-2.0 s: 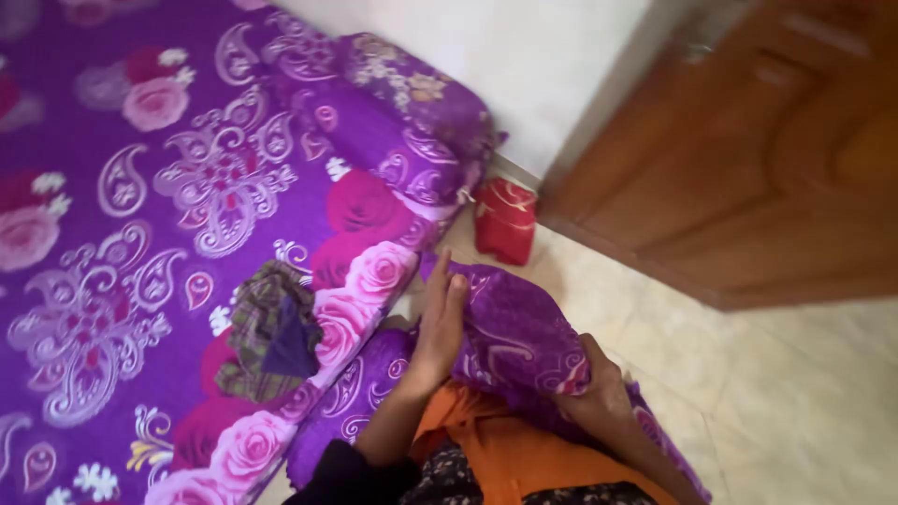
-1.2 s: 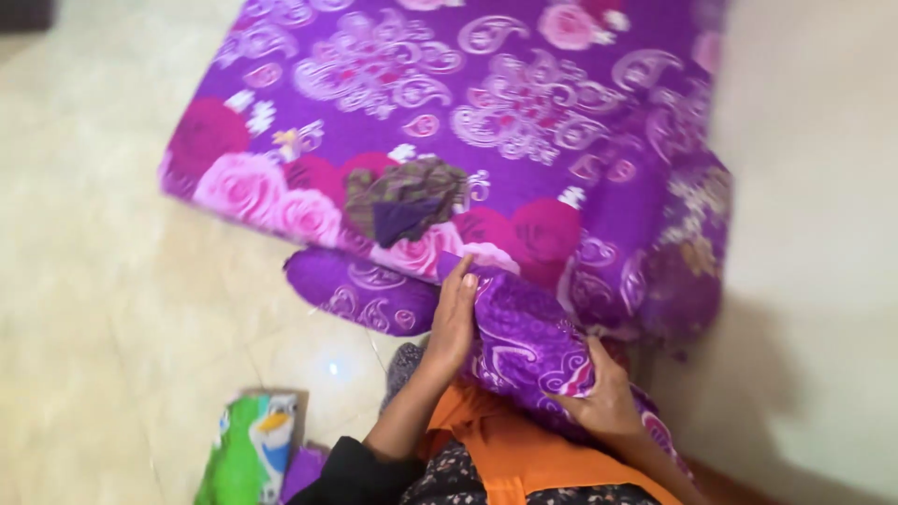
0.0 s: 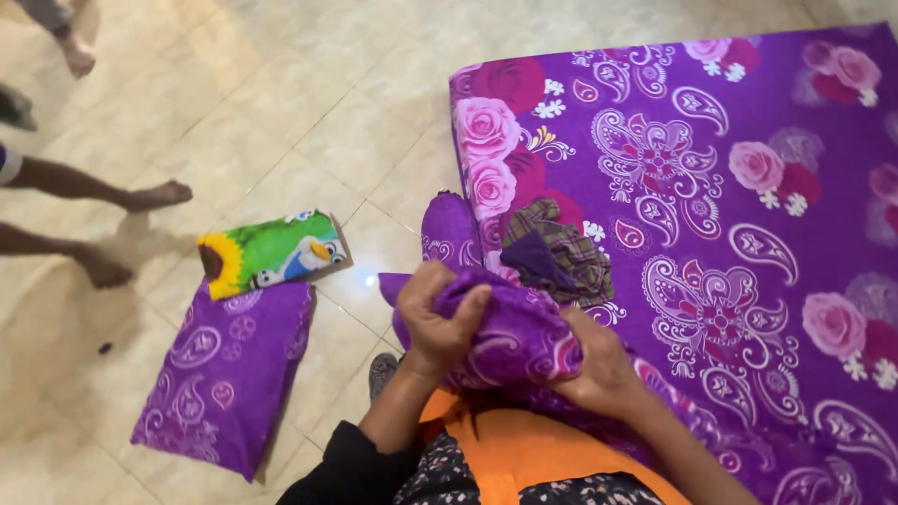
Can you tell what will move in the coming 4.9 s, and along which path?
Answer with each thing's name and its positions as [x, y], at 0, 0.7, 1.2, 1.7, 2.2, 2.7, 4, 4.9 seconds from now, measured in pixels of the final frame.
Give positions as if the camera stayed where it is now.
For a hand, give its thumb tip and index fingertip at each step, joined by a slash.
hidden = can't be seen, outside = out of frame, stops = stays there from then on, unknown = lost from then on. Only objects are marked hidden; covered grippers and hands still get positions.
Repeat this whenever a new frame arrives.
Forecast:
purple paisley pillow: [508, 339] [515, 361] [518, 376] [517, 367] [507, 386] [511, 381] [492, 325] [548, 416]
left hand: [486, 287]/[464, 297] [577, 345]/[508, 362] [495, 347]/[481, 312] [393, 361]/[374, 363] [507, 330]/[477, 370] [486, 375]/[433, 335] [620, 383]/[584, 382] [592, 409]/[526, 443]
right hand: [528, 377]/[546, 325] [523, 378]/[519, 322] [555, 380]/[546, 324] [611, 388]/[611, 300] [536, 383]/[519, 308] [575, 365]/[572, 347] [546, 308]/[517, 286] [639, 454]/[594, 320]

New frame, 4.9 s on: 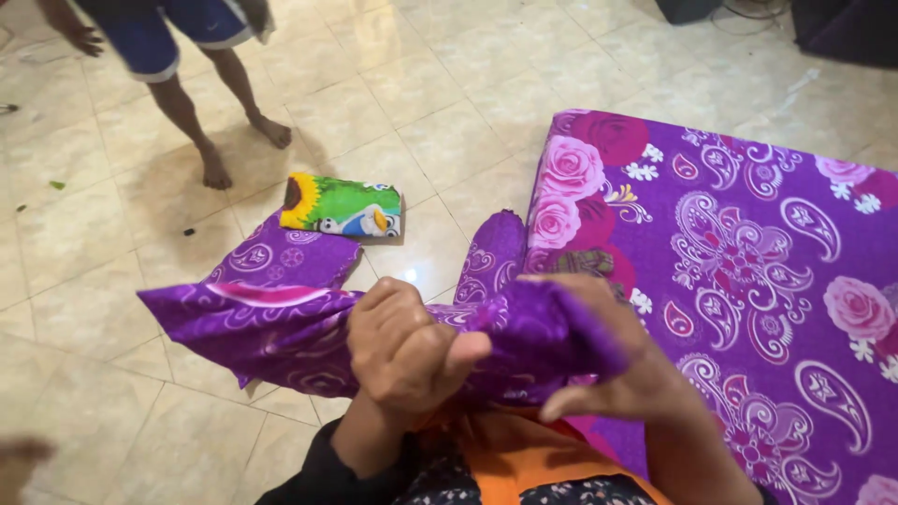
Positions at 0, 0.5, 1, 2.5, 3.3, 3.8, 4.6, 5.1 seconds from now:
purple paisley pillow: [463, 344] [451, 349] [456, 327] [465, 351] [445, 326] [442, 332] [453, 330] [470, 334]
left hand: [495, 340]/[436, 355] [509, 319]/[452, 306] [580, 437]/[558, 311] [452, 324]/[457, 319] [595, 365]/[551, 294] [539, 348]/[525, 341] [536, 346]/[531, 335] [490, 303]/[460, 299]
right hand: [533, 422]/[535, 285] [505, 364]/[500, 356] [556, 363]/[549, 355] [563, 327]/[557, 310] [558, 321]/[563, 321] [545, 338]/[548, 345] [560, 360]/[556, 328] [569, 369]/[595, 321]

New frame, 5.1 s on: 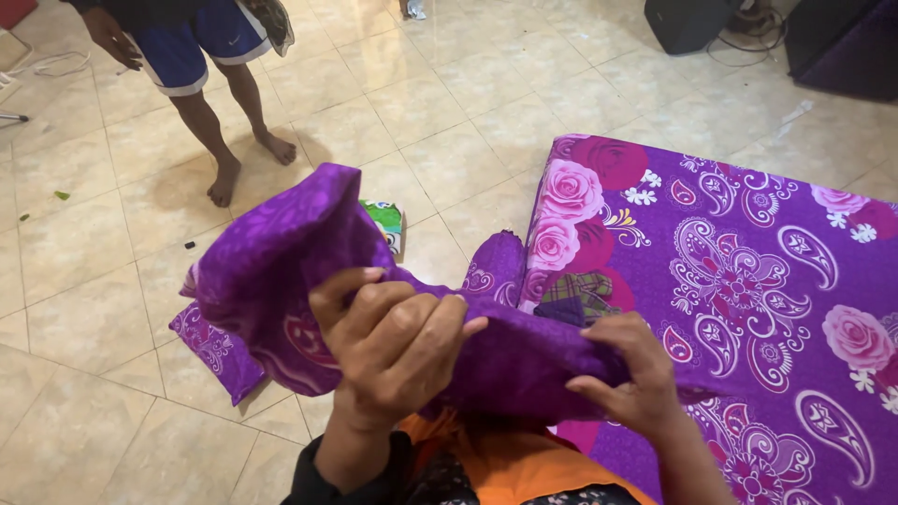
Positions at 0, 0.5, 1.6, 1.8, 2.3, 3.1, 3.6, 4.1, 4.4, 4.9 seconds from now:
purple paisley pillow: [470, 344] [452, 340] [678, 233] [678, 272] [610, 337] [520, 351] [543, 362] [528, 373] [524, 367] [541, 372]
left hand: [491, 310]/[461, 306] [492, 269]/[472, 272] [561, 431]/[564, 308] [480, 307]/[475, 249] [539, 298]/[533, 292] [484, 327]/[480, 327] [559, 328]/[551, 287] [511, 297]/[469, 299] [597, 390]/[564, 354] [592, 395]/[558, 343]
right hand: [566, 382]/[592, 334] [541, 390]/[543, 395] [728, 235]/[704, 215] [774, 247]/[768, 224] [662, 321]/[663, 299] [547, 375]/[559, 344] [573, 377]/[566, 369] [569, 377]/[564, 362] stops

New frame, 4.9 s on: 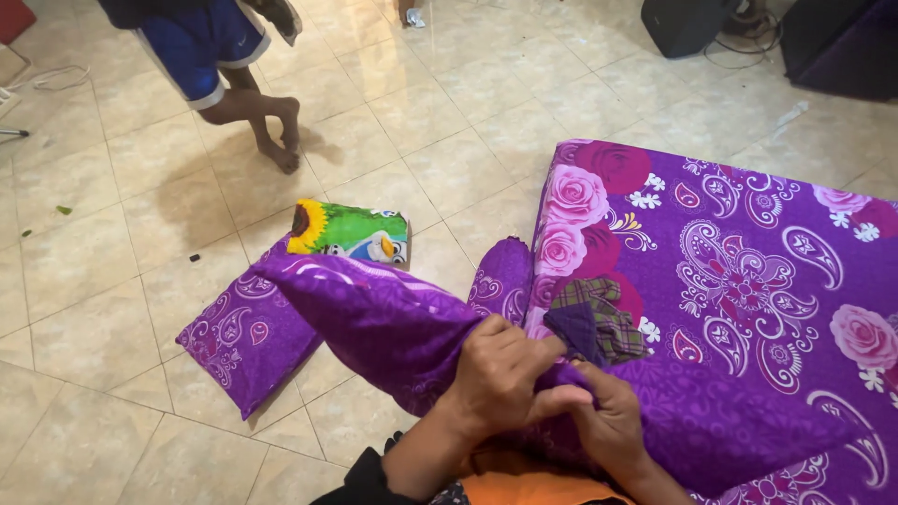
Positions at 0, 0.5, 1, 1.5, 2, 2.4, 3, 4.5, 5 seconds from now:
purple paisley pillow: [540, 379] [533, 385] [530, 376] [531, 378] [533, 378] [530, 378] [480, 364] [466, 486] [439, 474]
left hand: [591, 402]/[558, 349] [541, 345]/[531, 314] [551, 356]/[542, 313] [560, 363]/[550, 317] [562, 364]/[554, 318] [558, 363]/[547, 319] [501, 347]/[492, 305] [484, 497]/[505, 464] [455, 459]/[479, 442]
right hand: [566, 388]/[563, 370] [517, 436]/[538, 351] [511, 423]/[526, 380] [513, 425]/[523, 385] [521, 411]/[531, 388] [520, 405]/[529, 388] [476, 395]/[484, 379] outside/[466, 497] [417, 479]/[440, 472]

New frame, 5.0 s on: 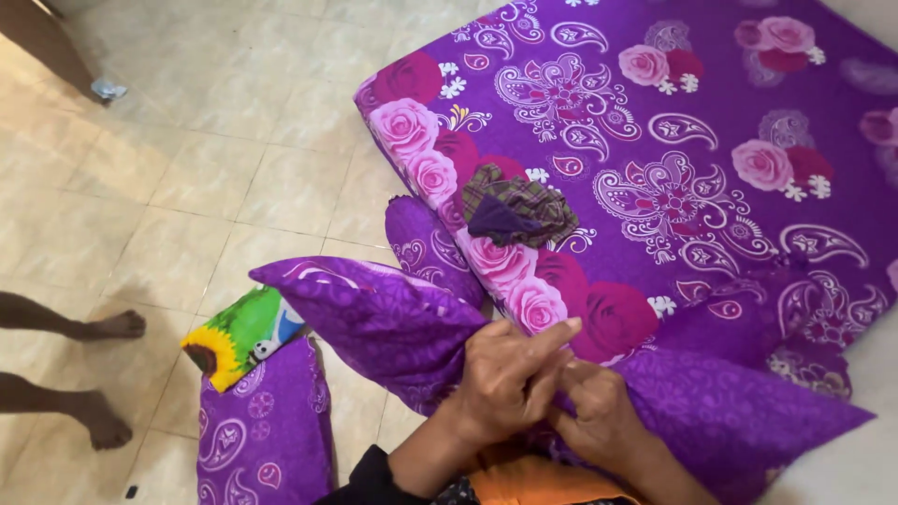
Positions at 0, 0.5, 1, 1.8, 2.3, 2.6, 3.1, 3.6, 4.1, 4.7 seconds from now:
purple paisley pillow: [554, 379] [493, 381] [477, 337] [534, 262] [473, 165] [507, 143] [494, 169] [431, 214] [347, 228] [291, 271]
left hand: [561, 354]/[573, 319] [502, 358]/[513, 325] [479, 317]/[472, 276] [551, 231]/[530, 190] [480, 229]/[406, 219] [529, 230]/[448, 210] [579, 234]/[523, 197] [531, 265]/[469, 239] [450, 279]/[379, 253] [424, 308]/[349, 295]
right hand: [535, 404]/[545, 383] [486, 401]/[494, 381] [478, 365]/[484, 344] [545, 286]/[545, 274] [583, 71]/[554, 67] [599, 75]/[548, 64] [567, 177]/[541, 166] [520, 223]/[494, 210] [454, 249]/[427, 239] [431, 275]/[409, 265]

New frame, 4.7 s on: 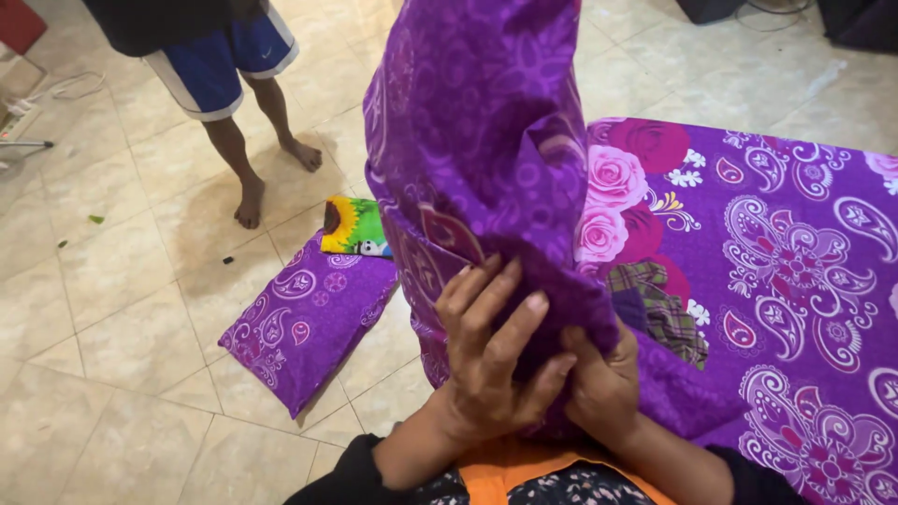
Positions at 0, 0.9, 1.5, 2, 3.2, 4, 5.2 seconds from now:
purple paisley pillow: [491, 238] [573, 306] [616, 317] [599, 323] [596, 333] [531, 318] [514, 315]
left hand: [566, 355]/[535, 300] [706, 432]/[673, 388] [740, 449]/[729, 413] [728, 456]/[712, 413] [731, 477]/[689, 412] [672, 452]/[660, 395] [655, 432]/[639, 378]
right hand: [572, 329]/[563, 307] [660, 381]/[648, 367] [684, 390]/[671, 369] [676, 396]/[661, 377] [671, 412]/[650, 381] [623, 391]/[604, 365] [610, 383]/[589, 353]

